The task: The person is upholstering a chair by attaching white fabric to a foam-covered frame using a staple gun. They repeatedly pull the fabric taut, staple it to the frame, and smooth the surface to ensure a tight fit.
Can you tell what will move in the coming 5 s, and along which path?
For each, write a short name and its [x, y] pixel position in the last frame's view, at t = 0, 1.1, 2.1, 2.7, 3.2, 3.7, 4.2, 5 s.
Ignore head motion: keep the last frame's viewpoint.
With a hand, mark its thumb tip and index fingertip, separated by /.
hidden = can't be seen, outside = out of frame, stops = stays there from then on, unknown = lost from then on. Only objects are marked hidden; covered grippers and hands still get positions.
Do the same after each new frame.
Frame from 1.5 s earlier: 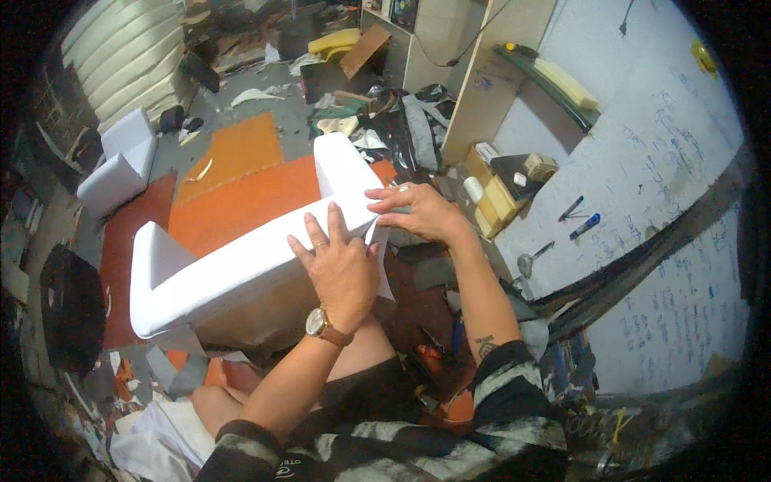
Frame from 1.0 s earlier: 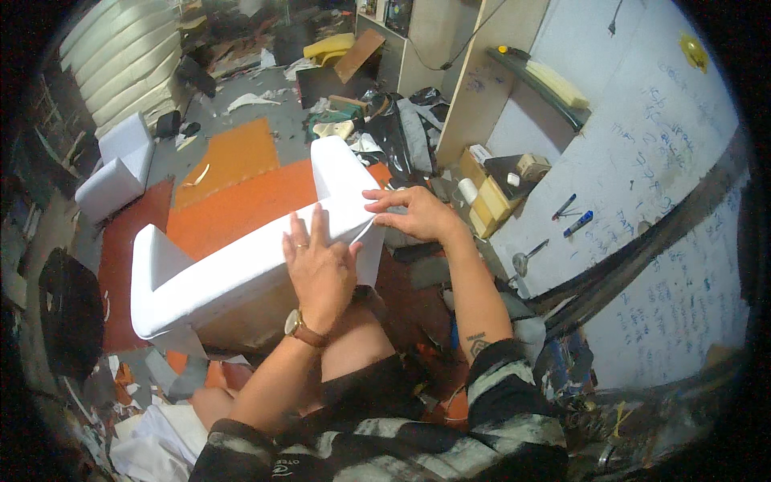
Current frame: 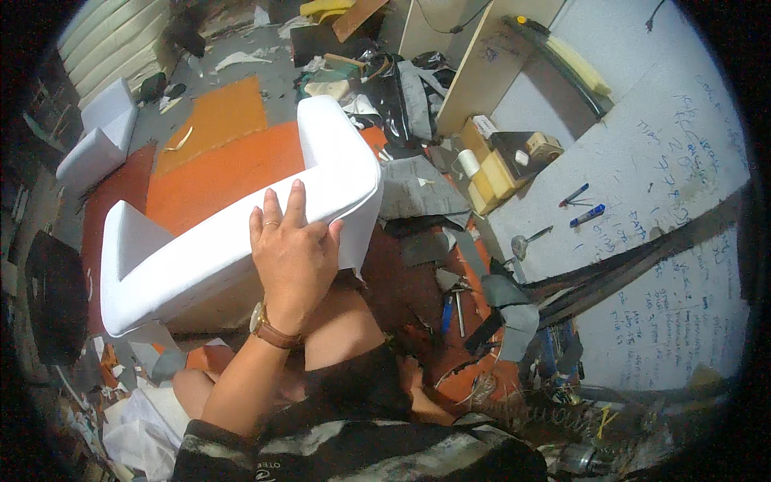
white upholstered chair seat with armrests: [235, 253] [230, 253] [228, 253] [243, 238] [272, 321] [304, 379] [298, 364] [249, 272]
yellow pneumatic staple gun: hidden [401, 266] [396, 274] [412, 335] hidden hidden hidden hidden
left hand: [333, 227]/[317, 228] [342, 225]/[327, 224] [322, 239]/[314, 234] [161, 236]/[163, 264] [183, 338]/[182, 339] [137, 362]/[116, 340] [125, 357]/[105, 333] [115, 300]/[118, 278]
right hand: [392, 372]/[398, 361] [375, 275]/[378, 269] [362, 278]/[369, 271] [402, 341]/[413, 325] [450, 250]/[444, 229] [486, 326]/[472, 297] [473, 302]/[451, 272] [445, 239]/[433, 231]

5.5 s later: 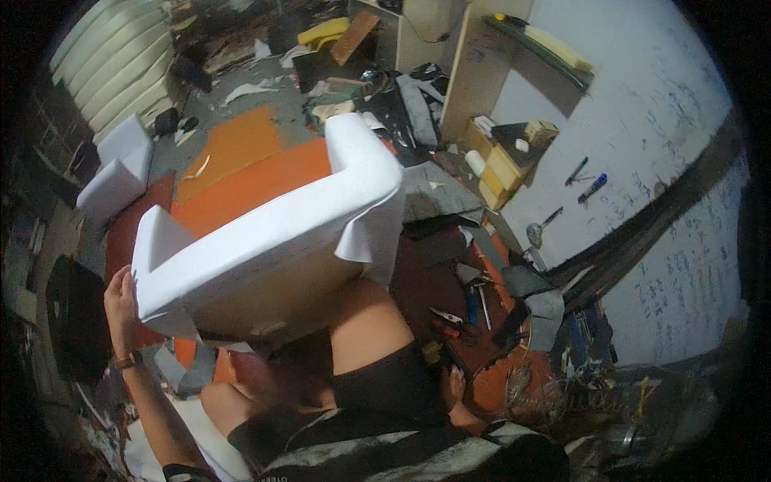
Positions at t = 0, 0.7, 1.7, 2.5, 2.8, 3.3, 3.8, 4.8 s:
white upholstered chair seat with armrests: [271, 243] [266, 251] [273, 247] [269, 262] [268, 267] [292, 347] [295, 342] [281, 240]
yellow pneumatic staple gun: [432, 354] [455, 269] [448, 273] hidden hidden hidden hidden hidden
left hand: [135, 273]/[140, 264] [379, 210]/[381, 171] [328, 208]/[321, 175] [211, 235]/[208, 254] [217, 241]/[212, 255] [203, 387]/[168, 369] [157, 386]/[181, 376] [214, 240]/[217, 227]
right hand: [443, 379]/[447, 367] [430, 279]/[440, 263] [431, 291]/[437, 288] [474, 323]/[483, 308] [512, 264]/[524, 259] [385, 152]/[395, 137] [412, 159]/[412, 163] [357, 297]/[366, 271]

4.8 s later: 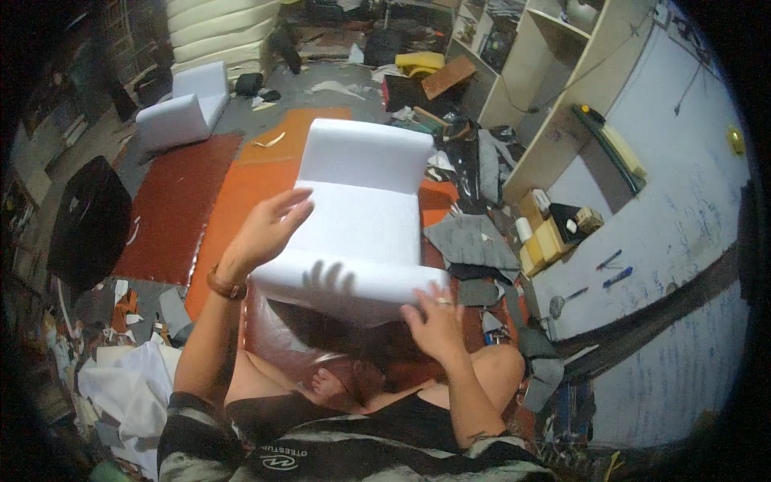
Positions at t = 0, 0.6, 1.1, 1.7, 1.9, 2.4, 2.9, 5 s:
white upholstered chair seat with armrests: [355, 235] [333, 224] [300, 210] [294, 178] [293, 186] [293, 282] [330, 302] [331, 311]
left hand: [310, 209]/[307, 199] [266, 242]/[264, 255] [215, 231]/[222, 244] [250, 191]/[248, 195] [205, 218]/[207, 222] [119, 268]/[129, 272] [133, 251]/[132, 228] [236, 253]/[217, 235]
right hand: [410, 308]/[422, 288] [448, 262]/[418, 271] [386, 213]/[361, 227] [272, 172]/[248, 159] [248, 195]/[251, 172] [443, 243]/[460, 235] [465, 278]/[484, 271] [469, 284]/[487, 276]

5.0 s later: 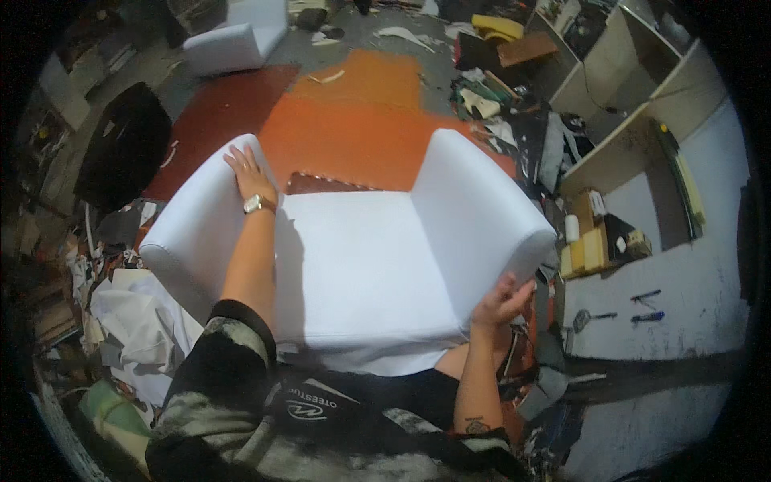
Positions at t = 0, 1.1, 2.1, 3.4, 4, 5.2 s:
white upholstered chair seat with armrests: [355, 265] [362, 215] [334, 221] [337, 223] [335, 218] [319, 207]
left hand: [268, 185]/[250, 163] [296, 216]/[281, 199] [391, 269]/[428, 245] [415, 271]/[418, 266] [412, 278]/[416, 272] [295, 249]/[291, 241]
right hand: [507, 273]/[526, 268] [515, 170]/[499, 165] [432, 289]/[466, 268] [454, 285]/[461, 286] [446, 296]/[452, 272] [347, 268]/[354, 252]

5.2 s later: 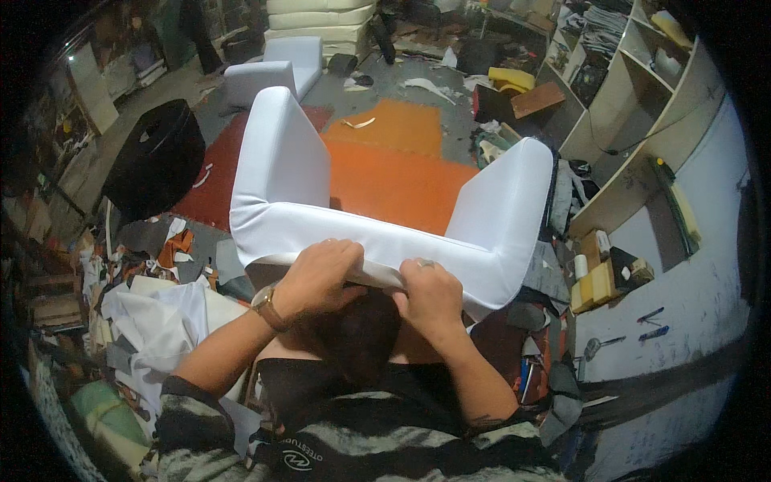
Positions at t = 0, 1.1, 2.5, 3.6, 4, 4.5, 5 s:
white upholstered chair seat with armrests: [379, 239] [352, 236] [386, 276] [383, 281] [386, 278] [377, 266] [362, 197]
left hand: [356, 273]/[354, 266] [248, 246]/[234, 220] [308, 345]/[297, 329] [292, 343]/[282, 345] [299, 341]/[282, 344] [284, 325]/[277, 326] [261, 223]/[261, 214]
right hand: [398, 295]/[407, 280] [408, 283]/[423, 289] [307, 341]/[308, 321] [363, 341]/[350, 331] [347, 332]/[349, 326] [348, 315]/[356, 321] [316, 189]/[321, 194]

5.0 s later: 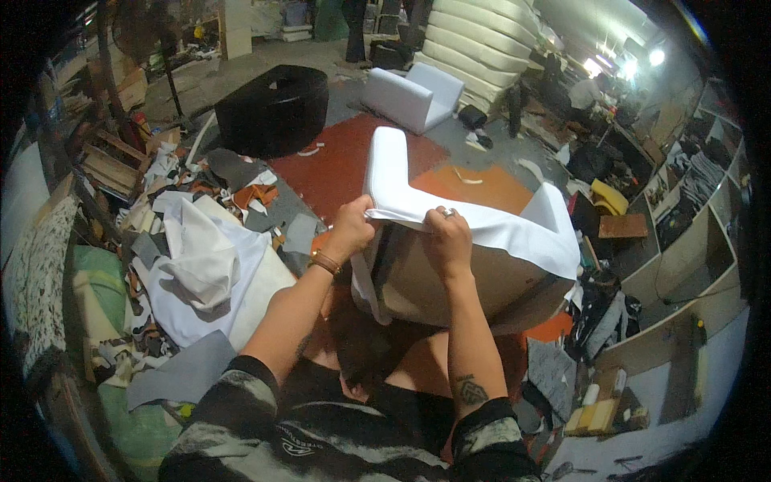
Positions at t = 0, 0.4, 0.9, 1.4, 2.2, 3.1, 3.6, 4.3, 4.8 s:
white upholstered chair seat with armrests: [464, 247] [457, 224] [449, 213] [452, 212] [463, 219] [465, 312] [465, 316] [443, 331] [439, 337]
left hand: [366, 222]/[370, 214] [373, 207]/[376, 201] [392, 222]/[387, 224] [400, 232]/[398, 221] [405, 202]/[418, 183] [317, 297]/[312, 251] [350, 242]/[342, 216] [376, 377]/[398, 361] [387, 382]/[400, 375]
right hand: [430, 220]/[434, 227] [429, 204]/[432, 207] [424, 217]/[431, 224] [410, 214]/[420, 222] [426, 226]/[421, 233] [571, 292]/[596, 280] [564, 346]/[593, 341] [416, 403]/[435, 379] [426, 408]/[428, 394]

